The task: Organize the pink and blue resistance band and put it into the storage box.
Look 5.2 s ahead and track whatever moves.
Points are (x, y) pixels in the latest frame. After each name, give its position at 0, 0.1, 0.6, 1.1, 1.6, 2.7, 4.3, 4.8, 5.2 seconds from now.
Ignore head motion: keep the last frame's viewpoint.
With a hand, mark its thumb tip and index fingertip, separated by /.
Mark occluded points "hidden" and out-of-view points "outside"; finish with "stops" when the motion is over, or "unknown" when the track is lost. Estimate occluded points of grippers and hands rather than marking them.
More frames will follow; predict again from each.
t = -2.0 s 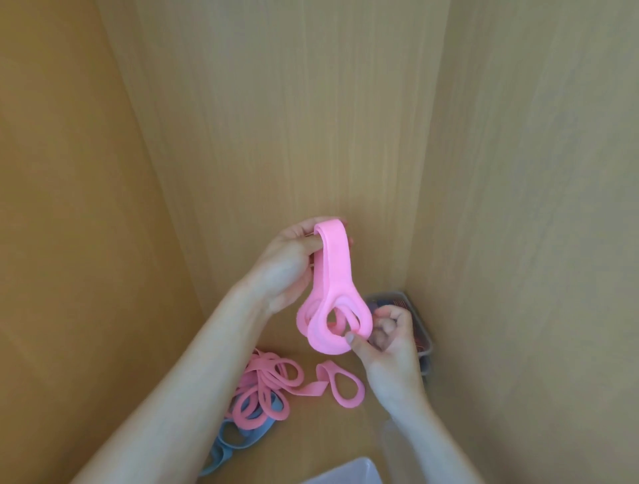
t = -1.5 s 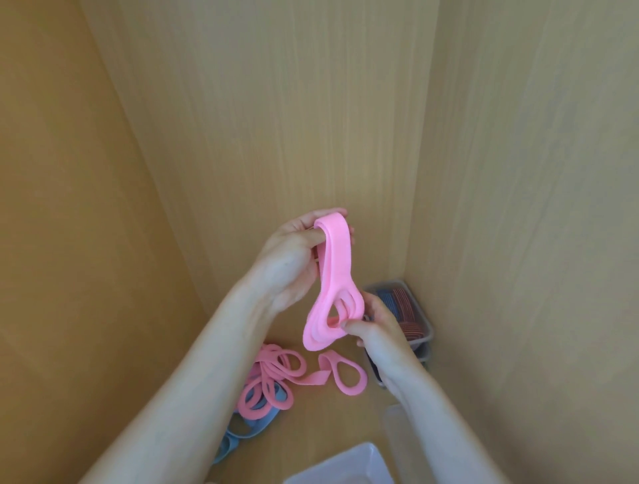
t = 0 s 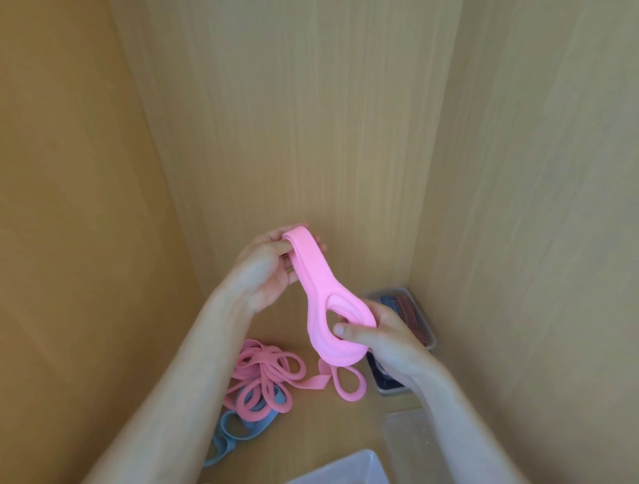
bundle of pink resistance bands: (323, 293) (326, 294) (329, 293) (320, 307) (338, 335) (325, 327) (322, 350) (328, 351) (333, 384)
left hand: (296, 245)/(310, 230) (299, 246)/(313, 230) (304, 245)/(316, 229) (280, 270)/(290, 257) (297, 349)/(295, 304) (309, 315)/(300, 301) unknown
right hand: (334, 332)/(331, 311) (335, 337)/(333, 313) (337, 345)/(334, 322) (352, 339)/(343, 326) (363, 329)/(348, 323) (344, 331)/(347, 303) (340, 337)/(328, 311) (354, 349)/(340, 318) (350, 384)/(345, 352)

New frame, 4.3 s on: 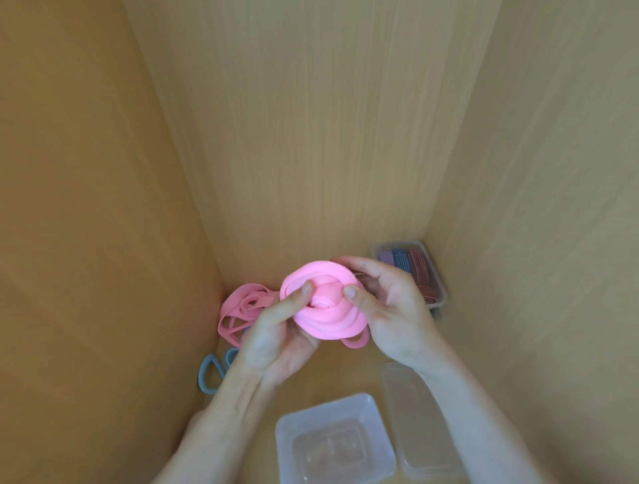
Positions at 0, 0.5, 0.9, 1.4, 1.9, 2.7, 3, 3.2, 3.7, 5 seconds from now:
bundle of pink resistance bands: (326, 299) (333, 301) (336, 333) (335, 371) (333, 417) (329, 449) (331, 453) (332, 453) (335, 452) (350, 447)
clear plastic lid: (419, 422) (419, 422) (419, 422) (419, 422) (419, 422) (419, 422) (419, 422) (419, 422) (419, 422) (378, 460)
right hand: (346, 288)/(334, 260) (360, 301)/(347, 268) (353, 334)/(350, 303) (350, 361)/(342, 347) (348, 407)/(345, 389) (350, 429)/(329, 415) (345, 442)/(331, 417) (337, 444)/(336, 422) (371, 446)/(355, 433) (425, 451)/(428, 460)

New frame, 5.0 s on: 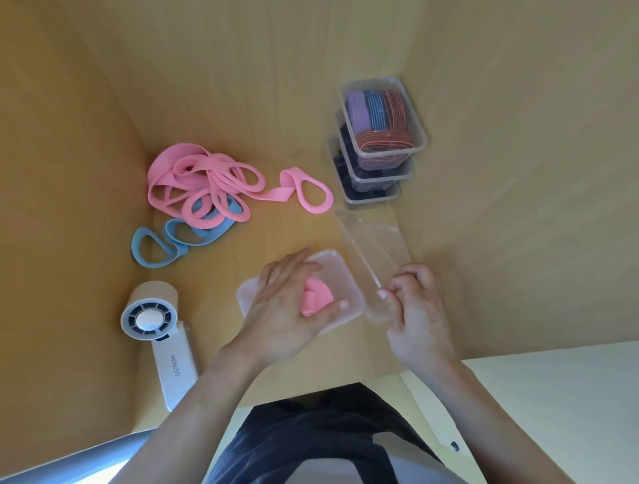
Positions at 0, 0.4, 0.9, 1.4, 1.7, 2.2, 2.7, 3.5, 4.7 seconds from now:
bundle of pink resistance bands: (316, 296) (297, 303) stops
clear plastic lid: (373, 257) (310, 243) (307, 271) (316, 290) (301, 299) (303, 300) (304, 301) (304, 300) (305, 295)
left hand: (345, 304)/(325, 262) (280, 244)/(289, 227) (280, 272)/(267, 268) (256, 275)/(262, 274) (244, 277)/(242, 273) (241, 278)/(248, 279) (245, 273)/(247, 274) (247, 270)/(251, 268) (317, 309)/(291, 261)
right hand: (389, 290)/(391, 298) (358, 290)/(363, 299) (373, 249)/(381, 241) (364, 254)/(368, 244) (348, 261)/(350, 252) (342, 257)/(339, 250) (342, 259)/(337, 250) (345, 259)/(330, 250) (316, 267)/(316, 239)

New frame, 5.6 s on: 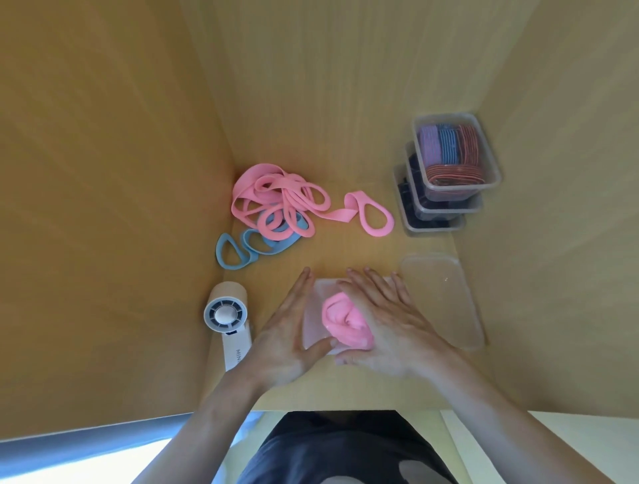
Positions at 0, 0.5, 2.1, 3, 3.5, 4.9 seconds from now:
bundle of pink resistance bands: (346, 319) (346, 319) (352, 274) (379, 222) (468, 143) (480, 125)
clear plastic storage box: (354, 317) (353, 317) (356, 274) (385, 227) (476, 146) (488, 128)
clear plastic lid: (354, 314) (353, 314) (354, 258) (383, 207) (481, 131) (492, 115)
left hand: (337, 335)/(310, 271) (342, 342)/(310, 272) (323, 275)/(320, 248) (331, 209)/(337, 204) (323, 244)/(331, 221) (316, 278)/(325, 253)
right hand: (334, 358)/(342, 278) (334, 360)/(343, 282) (339, 292)/(347, 234) (386, 264)/(412, 213) (441, 184)/(478, 153) (477, 197)/(525, 155)

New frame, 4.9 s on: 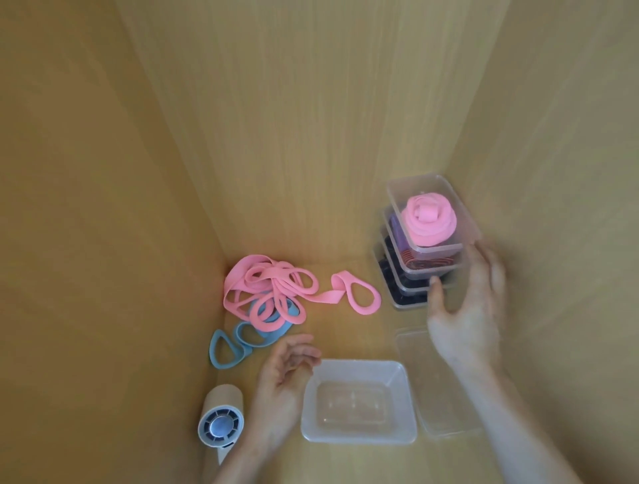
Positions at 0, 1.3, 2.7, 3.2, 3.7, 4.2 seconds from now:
pink resistance band with loop handles: hidden (266, 296) (269, 274) (295, 259) (387, 219) (391, 226)
pink resistance band with loop handles: hidden (286, 280) (332, 274) (372, 282) (420, 240) (397, 240)
left hand: (305, 372)/(312, 344) (273, 347)/(280, 330) (254, 231)/(256, 239) (305, 142)/(292, 167) (353, 20)/(359, 60) outside/(412, 46)
right hand: (438, 282)/(469, 246) (296, 310)/(296, 308) (359, 221)/(346, 206) (378, 143)/(357, 130) (427, 50)/(452, 15) (453, 41)/(466, 15)

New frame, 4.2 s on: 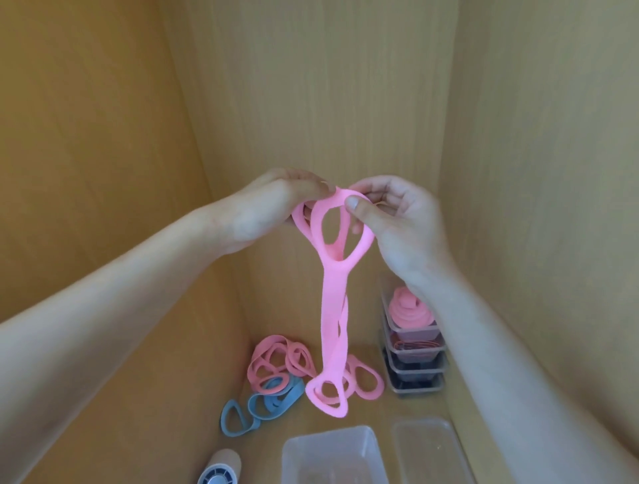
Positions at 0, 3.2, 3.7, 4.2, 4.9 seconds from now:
pink resistance band with loop handles: (340, 301) hidden (281, 278) (316, 282) (307, 280)
pink resistance band with loop handles: (332, 307) hidden (263, 280) (305, 284) (296, 280)
pink resistance band with loop handles: (351, 367) (312, 329) (361, 320) (297, 282) (295, 278)
right hand: (351, 205)/(350, 197) (341, 266)/(326, 268) (332, 215)/(329, 213) (302, 163)/(303, 161) (309, 162)/(300, 162)

